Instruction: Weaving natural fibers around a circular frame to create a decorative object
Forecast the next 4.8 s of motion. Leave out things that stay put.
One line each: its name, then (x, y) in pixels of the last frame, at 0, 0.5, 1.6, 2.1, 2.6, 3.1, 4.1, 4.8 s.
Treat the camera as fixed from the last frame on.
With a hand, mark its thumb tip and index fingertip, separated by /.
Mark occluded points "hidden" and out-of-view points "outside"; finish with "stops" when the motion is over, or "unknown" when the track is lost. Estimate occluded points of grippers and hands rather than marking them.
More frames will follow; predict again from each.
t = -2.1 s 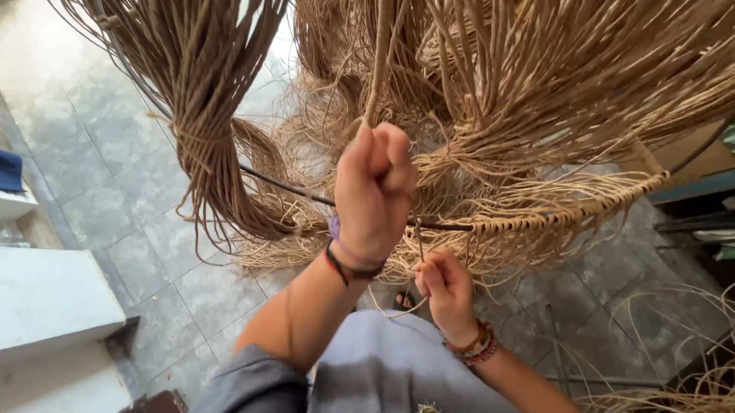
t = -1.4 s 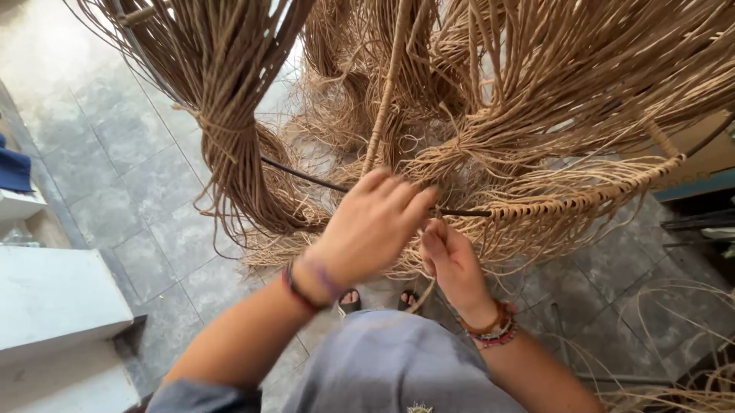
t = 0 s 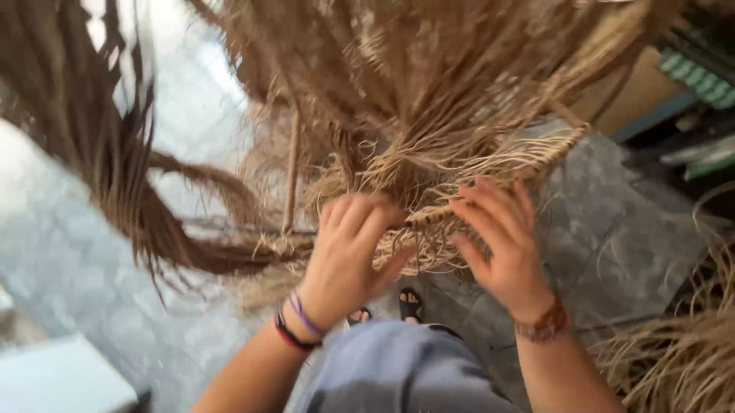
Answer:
left hand: (418, 246)/(401, 224) outside outside outside outside outside outside outside
right hand: (450, 234)/(453, 202) outside/(553, 396) outside outside outside outside outside outside

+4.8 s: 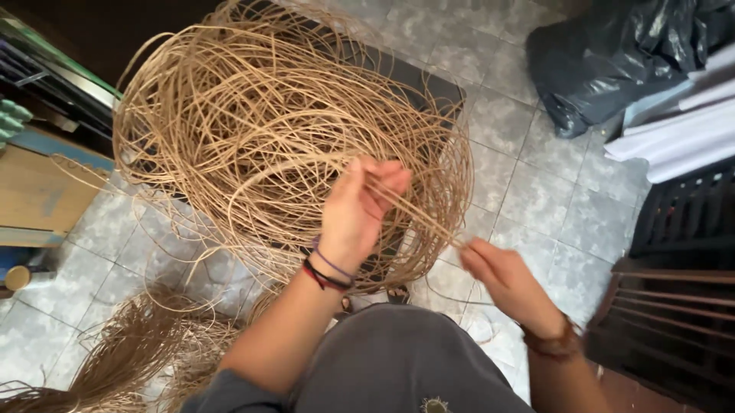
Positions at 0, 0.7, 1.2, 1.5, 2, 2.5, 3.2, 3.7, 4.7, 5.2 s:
tan fiber strand: (419, 215) (438, 219) (446, 214) (444, 207) (433, 229) (440, 242) (391, 337) outside outside outside
left hand: (352, 159)/(376, 169) (425, 187)/(450, 174) (429, 179)/(452, 171) (401, 164)/(430, 151) (407, 194)/(448, 186) (461, 295)/(425, 308) (388, 374)/(334, 340) outside outside outside
right hand: (463, 252)/(464, 264) (453, 230)/(435, 230) (458, 225)/(444, 220) (477, 222)/(457, 218) (454, 252)/(428, 256) (456, 253)/(457, 267) (433, 305)/(423, 297) outside outside outside

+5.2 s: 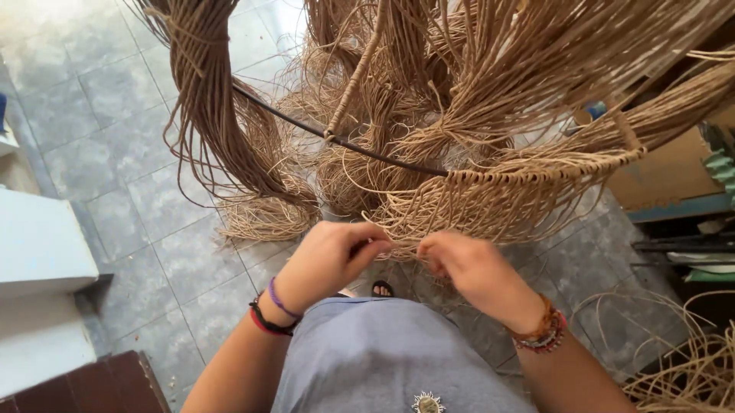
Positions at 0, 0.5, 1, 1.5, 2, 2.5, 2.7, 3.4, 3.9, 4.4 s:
tan fiber strand: (403, 247) (377, 228) (378, 222) (390, 149) (419, 211) (416, 189) (404, 192) (414, 213) (418, 199) (413, 206)
left hand: (385, 247)/(387, 245) (349, 218)/(351, 220) (349, 213)/(349, 215) (386, 205)/(388, 163) (397, 239)/(384, 242) (424, 167)/(425, 150) (389, 221)/(389, 223) (355, 225)/(366, 232) (422, 200)/(420, 185) (389, 235)/(384, 236)
right hand: (438, 250)/(420, 257) (400, 250)/(401, 255) (406, 239)/(405, 236) (415, 151)/(414, 150) (428, 227)/(419, 213) (427, 204)/(424, 194) (411, 208)/(408, 206) (429, 209)/(420, 211) (423, 215)/(412, 220) (423, 215)/(412, 218)

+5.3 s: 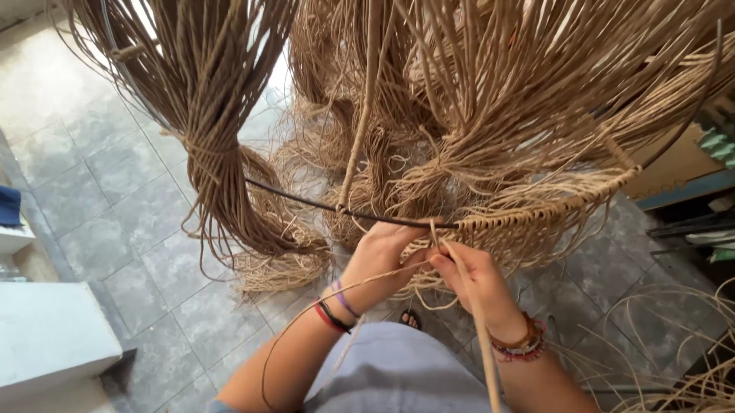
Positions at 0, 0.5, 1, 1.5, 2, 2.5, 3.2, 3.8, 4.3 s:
tan fiber strand: (435, 241) (432, 246) (425, 245) (425, 242) (424, 249) (413, 243) (410, 231) hidden hidden
left hand: (434, 252)/(435, 231) (343, 254)/(351, 228) (399, 206)/(410, 242) (386, 140)/(383, 178) (403, 214)/(427, 235) (388, 239)/(410, 207) (410, 231)/(399, 228) (429, 216)/(435, 213) outside
right hand: (431, 255)/(426, 268) (432, 263)/(430, 279) (438, 256)/(437, 255) (433, 269)/(427, 277) (433, 270)/(412, 275) (410, 261)/(410, 268) (481, 270)/(480, 257) (487, 238)/(494, 212) outside

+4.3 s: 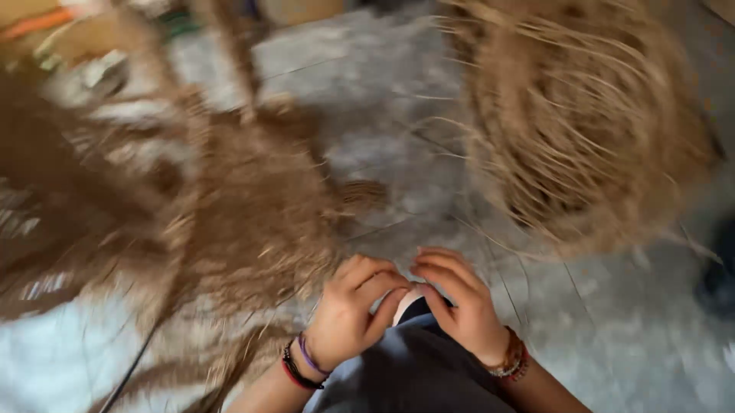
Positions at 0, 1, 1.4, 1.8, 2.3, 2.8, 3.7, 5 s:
tan fiber strand: hidden hidden (662, 129) (711, 144) (702, 243) (623, 274) (469, 262) (387, 248)
left hand: (400, 289)/(407, 288) (649, 156)/(650, 149) (677, 118)/(685, 142) (689, 38)/(696, 51) (724, 174)/outside (611, 213)/(637, 232) (437, 222)/(460, 230) (353, 237)/(368, 215)
right hand: (422, 284)/(411, 269) (607, 154)/(632, 138) (639, 136)/(654, 130) (717, 204)/(717, 234) (696, 281)/(687, 292) (639, 305)/(638, 315) (505, 299)/(515, 315) (411, 240)/(396, 246)

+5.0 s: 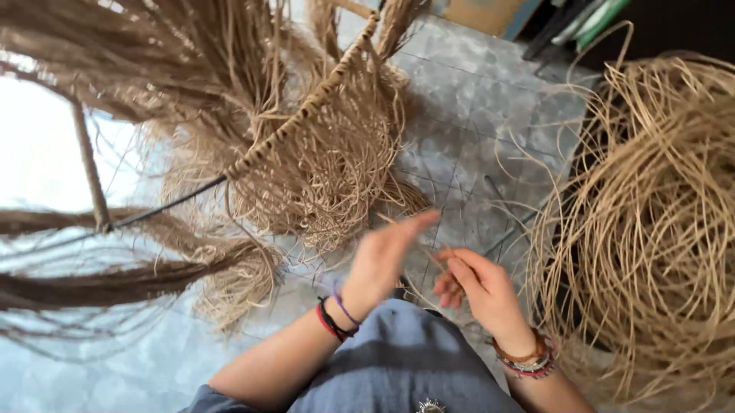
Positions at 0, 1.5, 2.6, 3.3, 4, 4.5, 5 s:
tan fiber strand: (430, 255) (314, 282) (282, 313) (259, 286) (234, 284) (221, 249) (213, 263)
left hand: (413, 225)/(434, 217) (243, 333)/(254, 320) (294, 339)/(261, 277) (205, 326)/(210, 317) (207, 291)/(212, 293) (213, 251)/(209, 261) (183, 274)/(199, 271)
right hand: (452, 263)/(434, 259) (399, 260)/(396, 262) (304, 306)/(308, 305) (305, 271)/(316, 272) (265, 258)/(241, 255) (243, 251)/(227, 240) (237, 258)/(237, 255)

